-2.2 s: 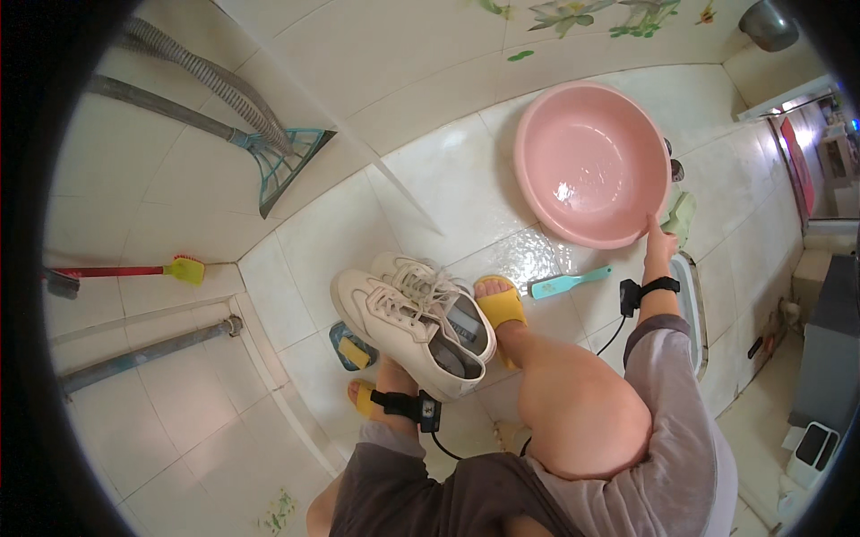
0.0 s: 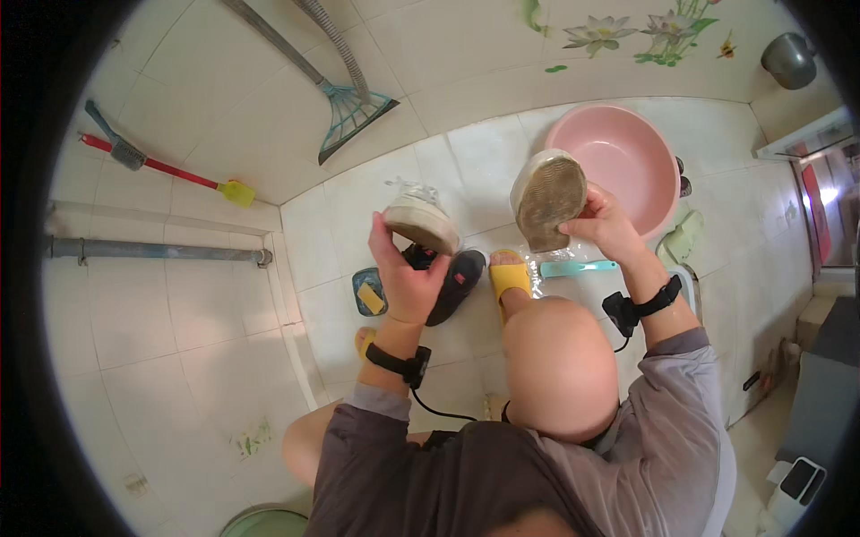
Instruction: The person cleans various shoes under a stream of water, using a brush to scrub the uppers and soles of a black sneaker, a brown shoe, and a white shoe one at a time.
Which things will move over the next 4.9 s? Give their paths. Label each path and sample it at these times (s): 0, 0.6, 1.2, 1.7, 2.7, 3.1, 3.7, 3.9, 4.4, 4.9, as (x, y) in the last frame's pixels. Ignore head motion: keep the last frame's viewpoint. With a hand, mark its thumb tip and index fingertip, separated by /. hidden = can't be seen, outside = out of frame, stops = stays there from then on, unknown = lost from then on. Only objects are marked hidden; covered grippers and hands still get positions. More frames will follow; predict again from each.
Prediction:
white sneaker with brown sole: (550, 200) (544, 203) (538, 211) (575, 200) (593, 210) stops
white sneaker with brown sole: (421, 220) (437, 202) (454, 210) (472, 221) (562, 185) (636, 213) (610, 216) stops
black sneaker with white sole: (457, 283) (457, 283) (457, 283) (457, 283) (457, 283) (457, 283) (458, 281) (466, 281) (500, 230) (607, 159)
left hand: (447, 249)/(379, 211) (434, 244)/(404, 182) (442, 254)/(424, 190) (471, 254)/(444, 199) (578, 202)/(531, 161) (470, 240)/(457, 224) (468, 300)/(463, 281) (464, 287)/(458, 273) (481, 239)/(487, 233) (433, 281)/(426, 261)
right hand: (561, 229)/(553, 189) (560, 186)/(552, 178) (556, 194)/(548, 190) (585, 192)/(583, 180) (562, 227)/(573, 200) (645, 212)/(642, 209) (609, 201)/(612, 188) (547, 226)/(547, 213) (498, 237)/(512, 187) (616, 189)/(629, 137)

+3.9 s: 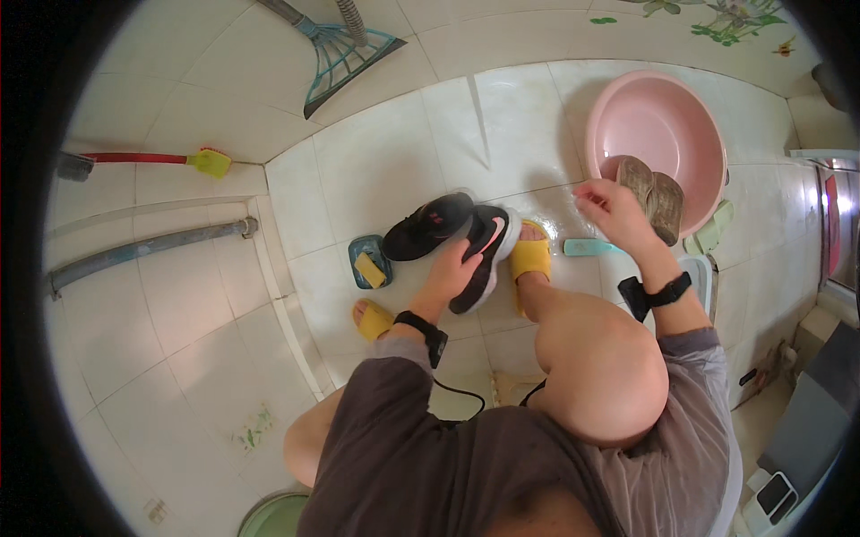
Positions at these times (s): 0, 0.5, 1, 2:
black sneaker with white sole: (484, 255) (535, 210) (667, 142) (706, 186)
black sneaker with white sole: (427, 226) (427, 226) (428, 223) (483, 216)
left hand: (479, 259)/(472, 242) (506, 212)/(512, 203) (443, 248)/(435, 225) (442, 200)/(455, 195)
right hand: (586, 205)/(585, 188) (532, 218)/(548, 154) (669, 176)/(692, 121) (601, 182)/(603, 154)

